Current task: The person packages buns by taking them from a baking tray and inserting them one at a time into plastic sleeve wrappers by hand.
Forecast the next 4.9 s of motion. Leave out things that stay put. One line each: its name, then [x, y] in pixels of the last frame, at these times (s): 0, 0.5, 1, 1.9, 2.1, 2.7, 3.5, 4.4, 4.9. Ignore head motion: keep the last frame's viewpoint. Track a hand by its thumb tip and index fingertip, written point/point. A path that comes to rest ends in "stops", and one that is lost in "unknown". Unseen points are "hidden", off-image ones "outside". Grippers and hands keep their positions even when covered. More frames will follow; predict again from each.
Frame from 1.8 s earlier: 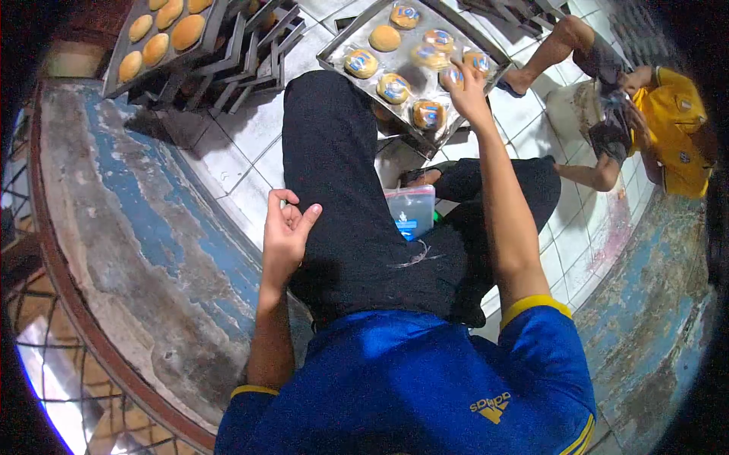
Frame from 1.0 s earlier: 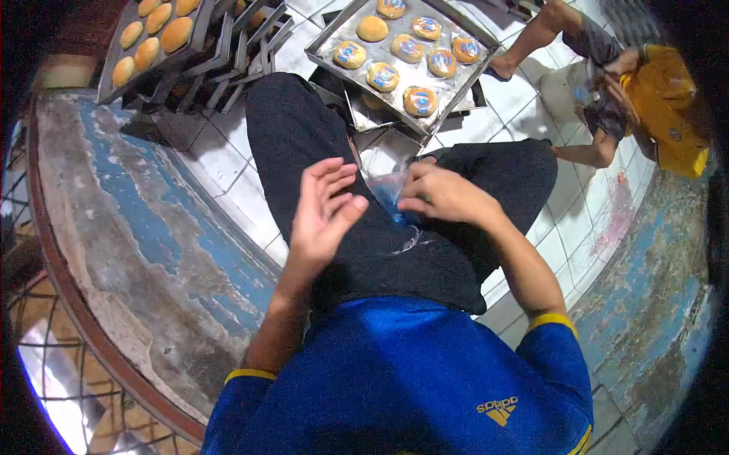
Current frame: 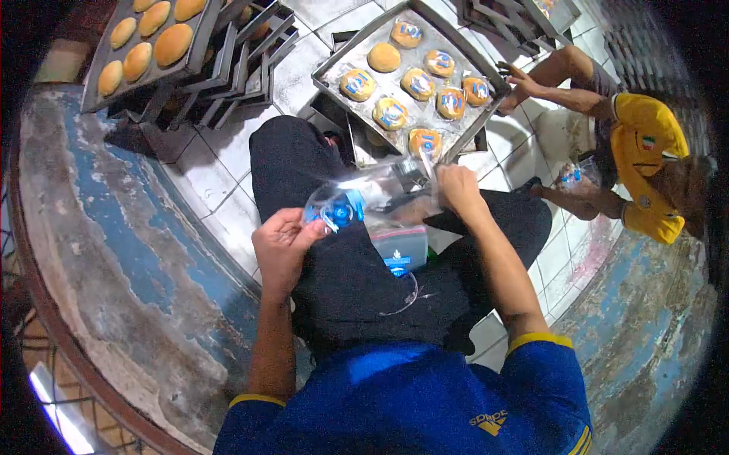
round golden bun: [384, 58] [382, 57] [435, 136] [414, 326] [458, 254] [373, 249] [347, 269] [363, 292] [354, 253]
clear plastic sleeve with blue print: [367, 200] [375, 209] [347, 188] [418, 339] [456, 263] [370, 264] [345, 267] [361, 290] [354, 255]
left hand: [317, 222]/[313, 213] [324, 219]/[323, 212] [313, 208]/[310, 205] [425, 356]/[444, 292] [387, 258]/[402, 227] [319, 247]/[366, 200] [320, 276]/[303, 250] [313, 283]/[302, 288] [318, 278]/[312, 286]
right hand: [434, 190]/[445, 181] [375, 50]/[394, 55] [462, 120]/[427, 100] [454, 349]/[450, 333] [445, 307]/[439, 292] [392, 386]/[393, 375] [383, 274]/[383, 263] [405, 255]/[402, 245] [389, 266]/[389, 253]

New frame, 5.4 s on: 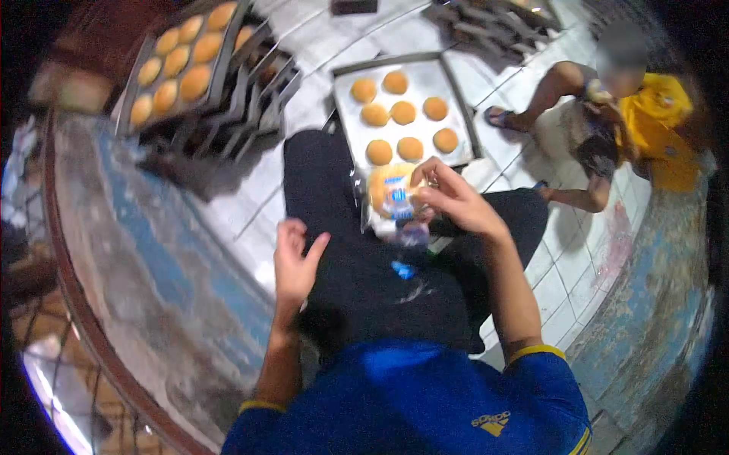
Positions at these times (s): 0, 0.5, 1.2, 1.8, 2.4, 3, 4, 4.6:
round golden bun: [395, 191] [498, 29] hidden hidden hidden hidden hidden hidden
clear plastic sleeve with blue print: [394, 198] [498, 29] hidden hidden hidden hidden hidden hidden
round golden bun: [379, 151] [379, 151] [379, 151] [379, 151] [379, 151] [378, 149] [398, 186] [385, 299]
clear plastic sleeve with blue print: hidden hidden [399, 255] [394, 253] [405, 219] [348, 190] [357, 204] [393, 310]
left hand: [326, 237]/[305, 230] [321, 236]/[298, 232] [315, 240]/[299, 232] [371, 259]/[360, 244] [382, 232]/[394, 237] [321, 210]/[316, 207] [346, 219]/[344, 200] [395, 326]/[410, 285]
right hand: [419, 195]/[413, 181] [509, 45]/[513, 38] [415, 242]/[432, 229] [411, 248]/[418, 251] [453, 198]/[474, 208] [375, 135]/[387, 132] [408, 214]/[421, 144] [417, 341]/[386, 301]

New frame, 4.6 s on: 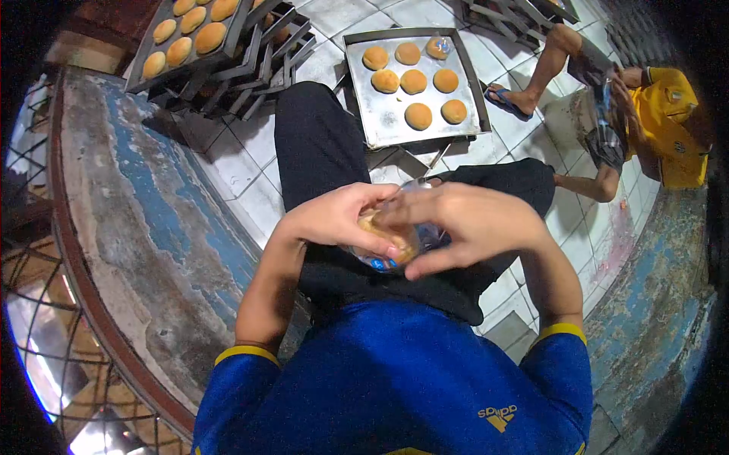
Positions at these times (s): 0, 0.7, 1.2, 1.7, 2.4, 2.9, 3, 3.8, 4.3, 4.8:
round golden bun: [385, 231] [360, 130] [309, 130] [338, 161] [344, 180] [357, 213] [367, 201] [384, 120] stops
clear plastic sleeve with blue print: [393, 237] [362, 144] [314, 149] [340, 155] [346, 180] [358, 217] [366, 204] [384, 120] stops
clear plastic sleeve with blue print: hidden hidden hidden hidden hidden hidden hidden [395, 203] [407, 192] [405, 155]
left hand: [394, 259]/[413, 219] [327, 117]/[345, 99] [263, 125]/[292, 106] [300, 168]/[293, 148] [299, 203]/[294, 207] [314, 195]/[301, 193] [316, 190]/[298, 187] [310, 189]/[288, 188] [385, 202]/[353, 158] [368, 157]/[364, 142]
right hand: [418, 274]/[386, 226] [354, 229]/[361, 214] [369, 229]/[369, 209] [351, 148]/[350, 138] [373, 185]/[374, 177] [377, 200]/[361, 191] [387, 186]/[374, 183] [406, 196]/[420, 189] [426, 197]/[433, 192] [460, 135]/[465, 121]

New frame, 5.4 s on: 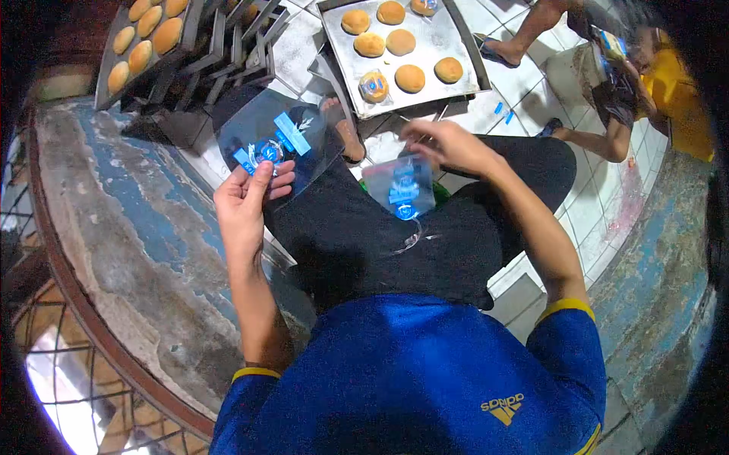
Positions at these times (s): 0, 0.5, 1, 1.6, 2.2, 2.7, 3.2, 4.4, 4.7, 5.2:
round golden bun: [409, 78] [409, 78] [409, 78] [393, 54] [423, 123] [404, 125] [433, 128] [398, 143] [412, 132] [426, 147]
clear plastic sleeve with blue print: [279, 142] [323, 155] [324, 125] [301, 107] [310, 156] [313, 160] [321, 148] [317, 160] [317, 167] [327, 157]
left hand: [266, 160]/[276, 159] [301, 166]/[308, 165] [299, 146]/[292, 138] [291, 123]/[292, 122] [301, 167]/[301, 155] [306, 180]/[304, 160] [299, 167]/[296, 159] [324, 179]/[312, 152] [321, 183]/[312, 158] [304, 167]/[301, 156]
right hand: [416, 151]/[407, 138] [393, 116]/[394, 111] [420, 64]/[426, 76] [409, 27]/[383, 31] [446, 132]/[422, 62] [419, 138]/[413, 80] [448, 139]/[438, 79] [400, 164]/[397, 101] [408, 148]/[413, 93] [433, 152]/[424, 103]

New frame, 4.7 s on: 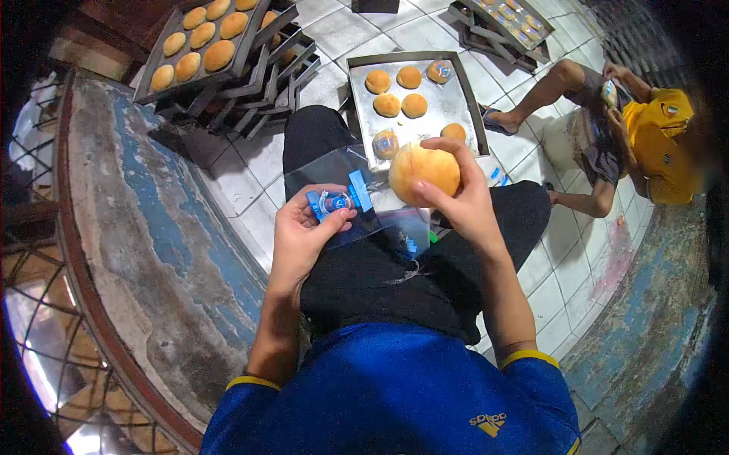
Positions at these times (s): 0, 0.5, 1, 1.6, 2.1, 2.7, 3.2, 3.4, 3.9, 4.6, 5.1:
round golden bun: [424, 174] [431, 188] [412, 201] [377, 267] [356, 185] [298, 170] [303, 190] [307, 189] [312, 193] [374, 188] [393, 175]
clear plastic sleeve with blue print: [344, 197] [350, 192] [372, 240] [373, 306] [340, 205] [304, 188] [296, 184] [301, 183] [299, 189] [372, 179] [392, 173]
left hand: [346, 210]/[341, 189] [333, 195]/[330, 187] [331, 230]/[348, 191] [391, 280]/[412, 242] [328, 157]/[363, 141] [268, 154]/[299, 130] [303, 199]/[289, 174] [308, 191]/[304, 179] [312, 231]/[309, 235] [323, 208]/[304, 203] [323, 205]/[304, 201]
right hand: [419, 186]/[426, 147] [437, 191]/[433, 157] [421, 224]/[428, 151] [416, 299]/[404, 265] [368, 262]/[350, 240] [371, 269]/[365, 252] [363, 182]/[362, 170] [364, 180]/[363, 169] [380, 219]/[387, 216] [392, 216]/[389, 188] [391, 244]/[386, 212]

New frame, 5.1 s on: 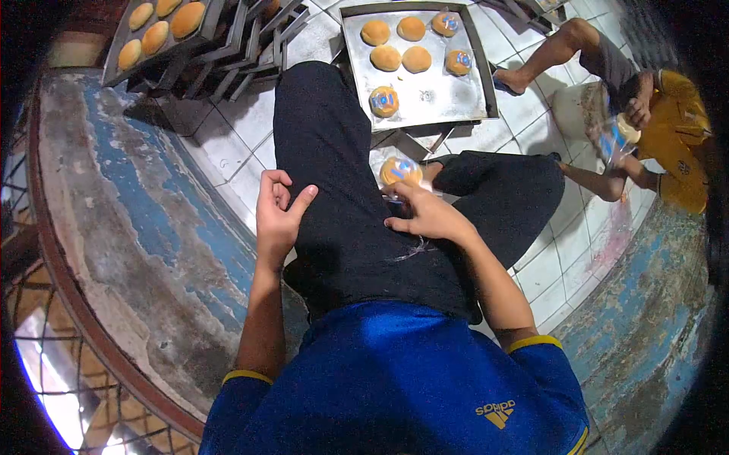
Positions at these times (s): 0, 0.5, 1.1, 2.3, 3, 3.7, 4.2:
round golden bun: [400, 173] [432, 117] [432, 117] [432, 117] [432, 117] [432, 117] hidden
clear plastic sleeve with blue print: [400, 173] [432, 117] [432, 117] [432, 117] [432, 117] [432, 117] hidden
round golden bun: [416, 59] [416, 59] [416, 59] [416, 59] [416, 59] [412, 56] [464, 66]
clear plastic sleeve with blue print: hidden hidden hidden [396, 209] [399, 127] [373, 99] [349, 97]
left hand: [313, 188]/[291, 184] [339, 178]/[280, 132] [345, 160]/[285, 108] [327, 185]/[301, 148] [371, 141]/[377, 141] [337, 110]/[329, 106] [341, 105]/[343, 100]
right hand: [392, 226]/[387, 188] [428, 129]/[433, 113] [391, 152]/[388, 145] [415, 183]/[414, 160] [466, 103]/[463, 102] [408, 51]/[428, 52] [492, 59]/[466, 33]

